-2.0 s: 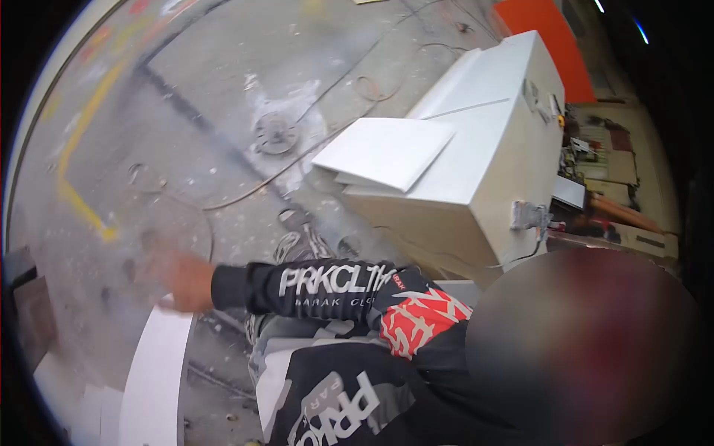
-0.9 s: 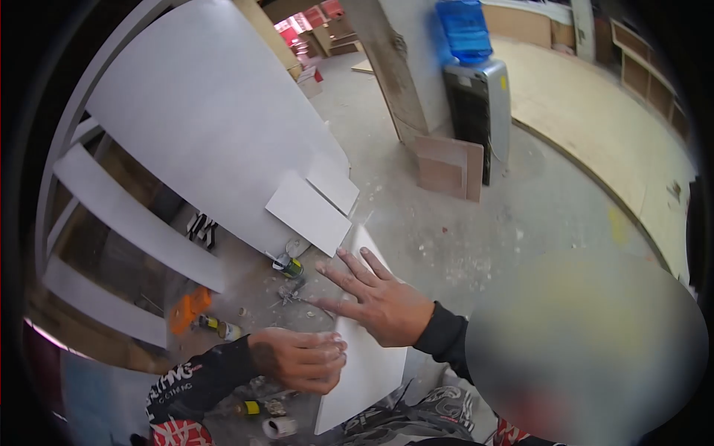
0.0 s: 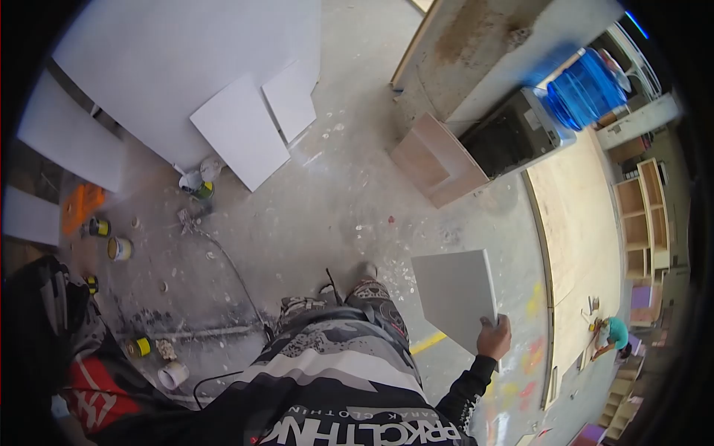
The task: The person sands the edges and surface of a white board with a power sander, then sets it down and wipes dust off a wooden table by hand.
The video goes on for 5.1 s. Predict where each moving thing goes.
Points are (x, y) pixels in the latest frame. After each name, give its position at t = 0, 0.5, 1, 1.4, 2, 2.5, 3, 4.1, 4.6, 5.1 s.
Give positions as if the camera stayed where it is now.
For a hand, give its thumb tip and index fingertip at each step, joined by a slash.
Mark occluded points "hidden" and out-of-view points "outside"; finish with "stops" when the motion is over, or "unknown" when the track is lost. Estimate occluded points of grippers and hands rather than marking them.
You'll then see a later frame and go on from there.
smaller white board: (455, 297) (433, 181) (402, 94) (397, 74) (395, 82) (395, 84) (399, 83) (385, 81) stops
left hand: (125, 322)/(114, 311) (260, 232)/(257, 230) (272, 205)/(270, 207) (268, 194)/(267, 199) (312, 167)/(310, 174) (328, 146)/(325, 154) (339, 145)/(336, 154) (331, 166)/(331, 175) (329, 189)/(331, 196) (348, 171)/(354, 178)
right hand: (483, 317)/(494, 317) (466, 174)/(476, 173) (427, 73)/(437, 75) (413, 52)/(425, 54) (408, 60)/(418, 63) (411, 65)/(418, 67) (416, 64)/(422, 65) (396, 77)/(401, 78) (263, 89)/(259, 86) (220, 95)/(209, 91)

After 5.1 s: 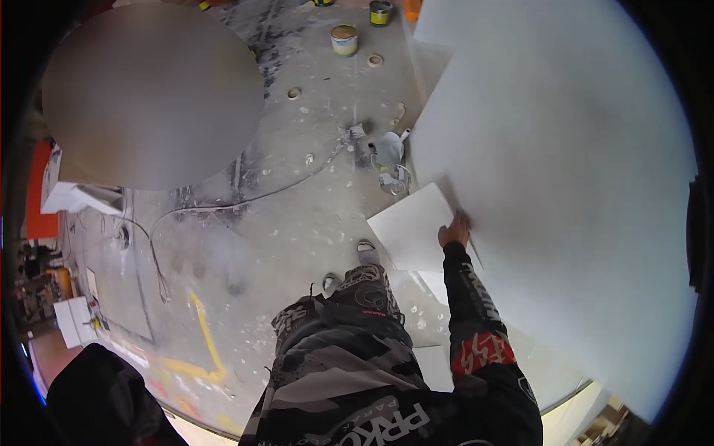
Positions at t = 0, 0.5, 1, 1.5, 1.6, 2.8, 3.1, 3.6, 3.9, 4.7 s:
long white board: (415, 229) (412, 251) (301, 179) (160, 78) (146, 84) (88, 138) (68, 142) (50, 167) (53, 209) (41, 222)
gray power sander: hidden hidden hidden (54, 156) (54, 156) (54, 156) (54, 156) (54, 156) (54, 156) (56, 137)
left hand: (275, 365)/(276, 363) (275, 351)/(280, 351) (142, 292)/(148, 289) (55, 177)/(57, 174) (61, 165)/(64, 166) (54, 195)/(57, 196) (36, 196)/(38, 199) (35, 185)/(36, 191) (41, 193)/(42, 199) (42, 193)/(42, 196)
right hand: (444, 227)/(458, 211) (415, 238)/(432, 228) (261, 161)/(273, 150) (161, 32)/(174, 19) (154, 23)/(166, 13) (82, 82)/(85, 80) (65, 89)/(66, 89) (44, 129)/(42, 126) (48, 152)/(44, 154) (54, 137)/(51, 136)

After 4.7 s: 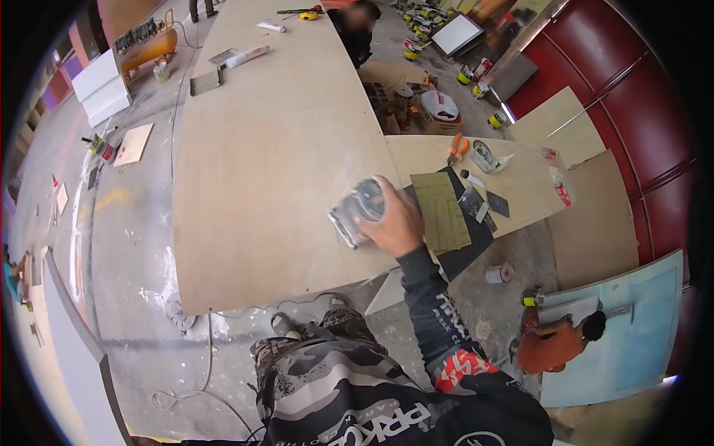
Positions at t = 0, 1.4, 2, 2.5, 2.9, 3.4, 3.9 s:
long white board: (78, 357) (124, 390) (141, 432) (145, 445) (136, 430) (126, 418) (120, 416)
gray power sander: (360, 211) (385, 216) stops
flat dark scraper blade: (473, 203) (484, 194) (282, 184) (142, 194) hidden hidden hidden
left hand: (135, 412)/(134, 427) outside outside outside outside outside outside
right hand: (361, 219)/(375, 178) (496, 188)/(494, 180) (343, 103)/(349, 98) (146, 179)/(149, 174) (269, 111)/(277, 110) (210, 140)/(216, 136) (256, 166)/(265, 162)

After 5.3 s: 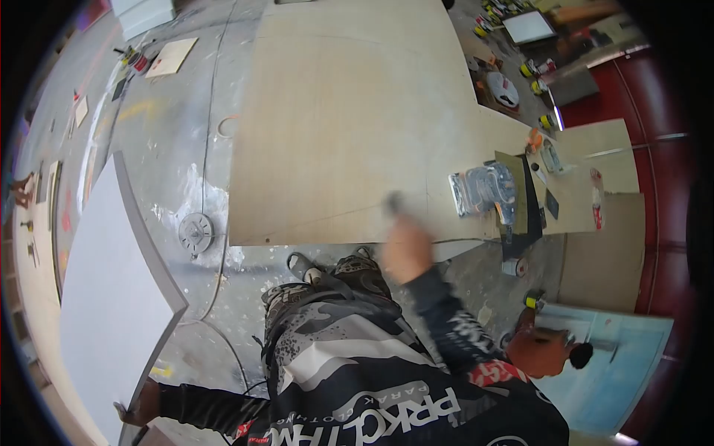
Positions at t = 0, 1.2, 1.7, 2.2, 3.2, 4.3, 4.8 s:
long white board: (112, 301) (117, 353) (121, 357) (134, 356) (142, 281) (233, 200) (280, 235)
flat dark scraper blade: (394, 205) (371, 51) (342, 88) (305, 143) (426, 185) (542, 198) (575, 215)
left hand: (117, 395)/(113, 395) (147, 435)/outside (151, 436)/outside (161, 431)/(161, 444) (135, 373)/(128, 383) (211, 361)/(186, 354) (271, 358)/(251, 314)
right hand: (389, 238)/(390, 211) (387, 46)/(385, 49) (228, 236)/(230, 230) (313, 165)/(314, 155) (421, 203)/(420, 187) (554, 207)/(554, 199) (513, 214)/(527, 171)

